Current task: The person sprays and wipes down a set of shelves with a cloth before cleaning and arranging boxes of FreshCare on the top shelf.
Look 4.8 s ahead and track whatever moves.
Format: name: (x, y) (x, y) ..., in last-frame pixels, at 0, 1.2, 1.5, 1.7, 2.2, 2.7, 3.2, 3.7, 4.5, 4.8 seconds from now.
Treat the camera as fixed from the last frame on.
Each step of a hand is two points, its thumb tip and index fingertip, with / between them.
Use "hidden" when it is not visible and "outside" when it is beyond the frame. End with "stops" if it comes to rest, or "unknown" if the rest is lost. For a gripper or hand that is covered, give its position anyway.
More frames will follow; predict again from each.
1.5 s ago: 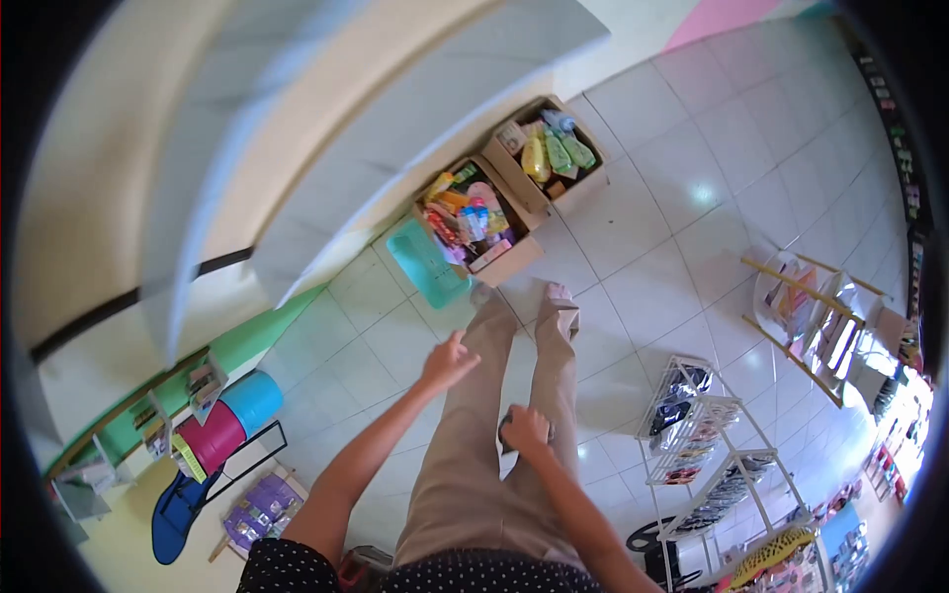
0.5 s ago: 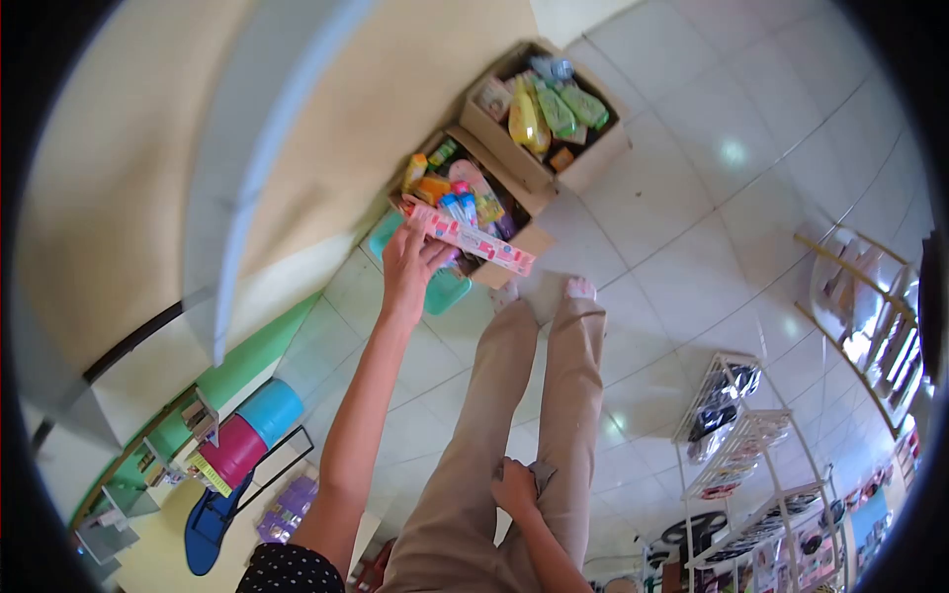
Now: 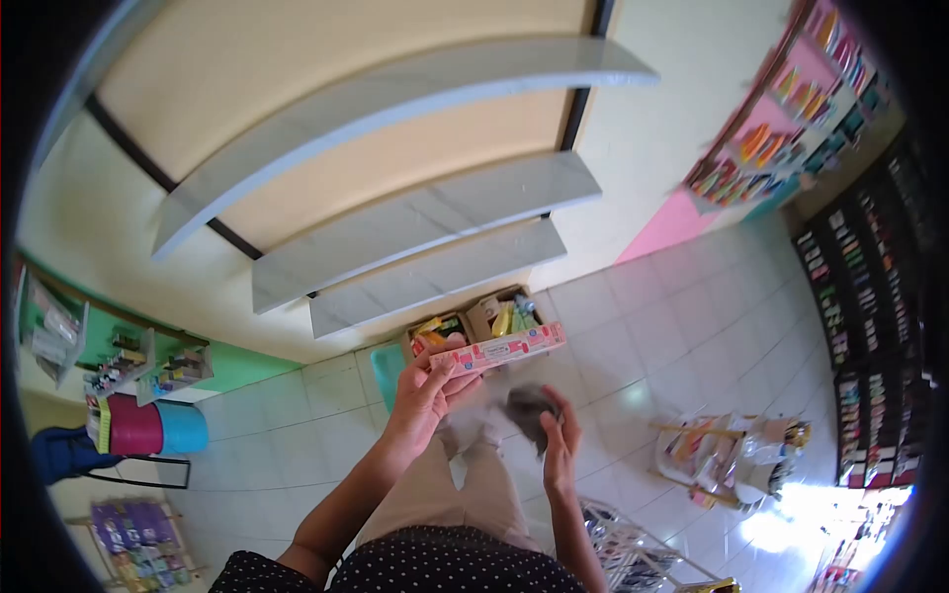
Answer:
pink FreshCare box: (501, 350) (313, 262) (367, 217) (387, 198) (457, 166) (356, 250) (335, 255) (361, 221) hidden hidden
gray cloth: (529, 414) (327, 358) (315, 324) (356, 302) (296, 328) (251, 293) (257, 299) (327, 337) (256, 332) (235, 341)
left hand: (448, 358)/(459, 346) (273, 335)/(252, 317) (321, 318)/(307, 255) (360, 303)/(365, 259) (280, 276)/(299, 295) (282, 274)/(272, 226) (355, 354)/(350, 324) (375, 347)/(339, 290) (269, 311)/(263, 288) (247, 323)/(245, 305)
right hand: (535, 420)/(540, 395) (318, 259)/(326, 261) (285, 211)/(302, 209) (330, 170)/(323, 189) (445, 138)/(383, 135) (364, 231)/(333, 218) (344, 190)/(346, 170) (310, 245)/(327, 134) unknown

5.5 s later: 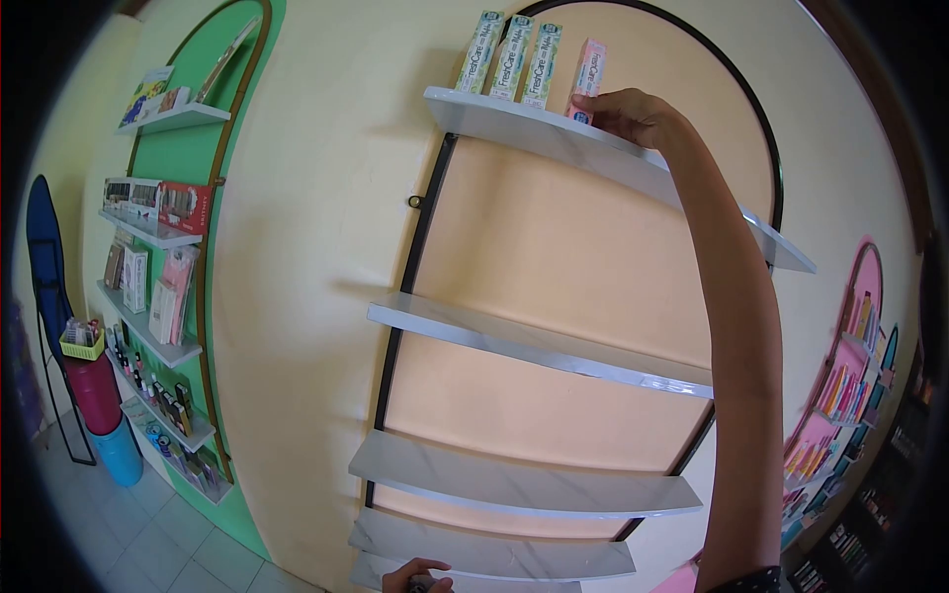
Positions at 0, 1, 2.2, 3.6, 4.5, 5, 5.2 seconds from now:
gray cloth: (420, 584) hidden outside outside outside stops
right hand: (573, 101)/(578, 105) (581, 104)/(581, 107) (759, 269)/(754, 225) outside outside stops

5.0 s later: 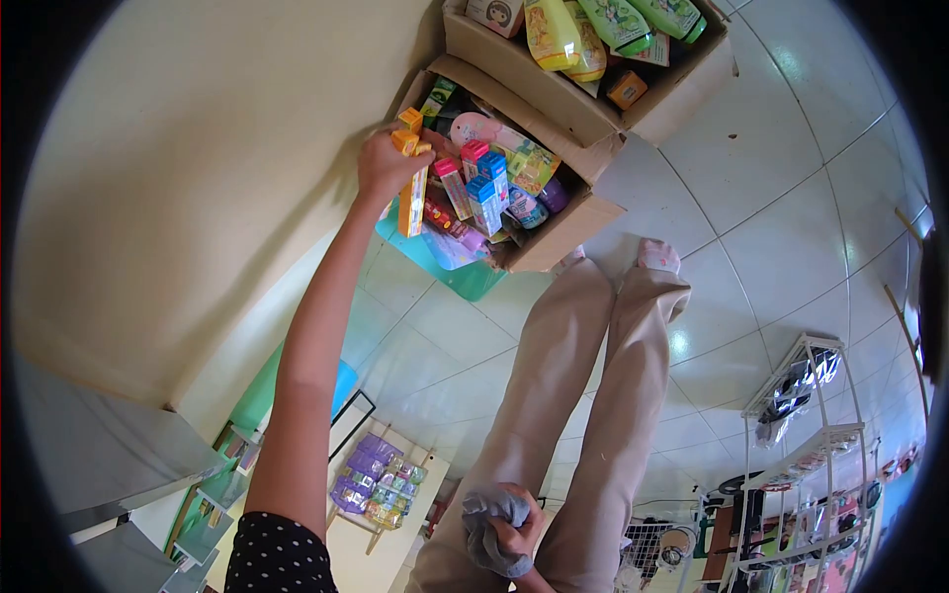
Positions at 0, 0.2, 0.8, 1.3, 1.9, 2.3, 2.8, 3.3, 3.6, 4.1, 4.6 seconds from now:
gray cloth: (495, 528) (496, 530) (491, 531) (501, 527) outside outside hidden hidden hidden hidden hidden
yellow FreshCare box: (414, 193) (423, 183) (433, 180) (367, 222) outside outside hidden hidden hidden hidden hidden
yellow FreshCare box: (403, 145) (385, 198) (388, 194) (304, 187) outside outside hidden hidden hidden hidden hidden
yellow FreshCare box: (411, 120) (411, 120) (425, 124) (349, 151) outside outside hidden hidden hidden hidden hidden
left hand: (431, 156)/(413, 137) (443, 148)/(421, 133) (453, 147)/(435, 135) (336, 167)/(320, 156) outside outside unknown
right hand: (492, 517)/(493, 492) (493, 519)/(496, 494) (490, 517)/(489, 491) (498, 517)/(497, 492) outside outside unknown

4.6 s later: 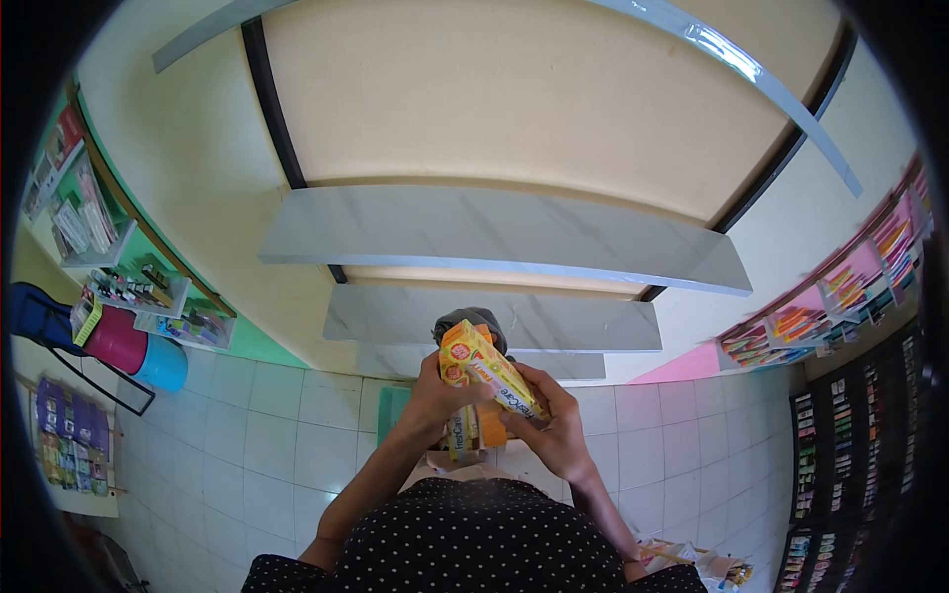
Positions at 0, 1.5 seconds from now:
gray cloth: (469, 325) (473, 380)
yellow FreshCare box: (497, 372) (596, 342)
yellow FreshCare box: (460, 415) (437, 424)
yellow FreshCare box: (488, 420) (466, 410)
left hand: (498, 386)/(488, 345) (469, 396)/(453, 372)
right hand: (504, 415)/(515, 367) (647, 346)/(571, 339)

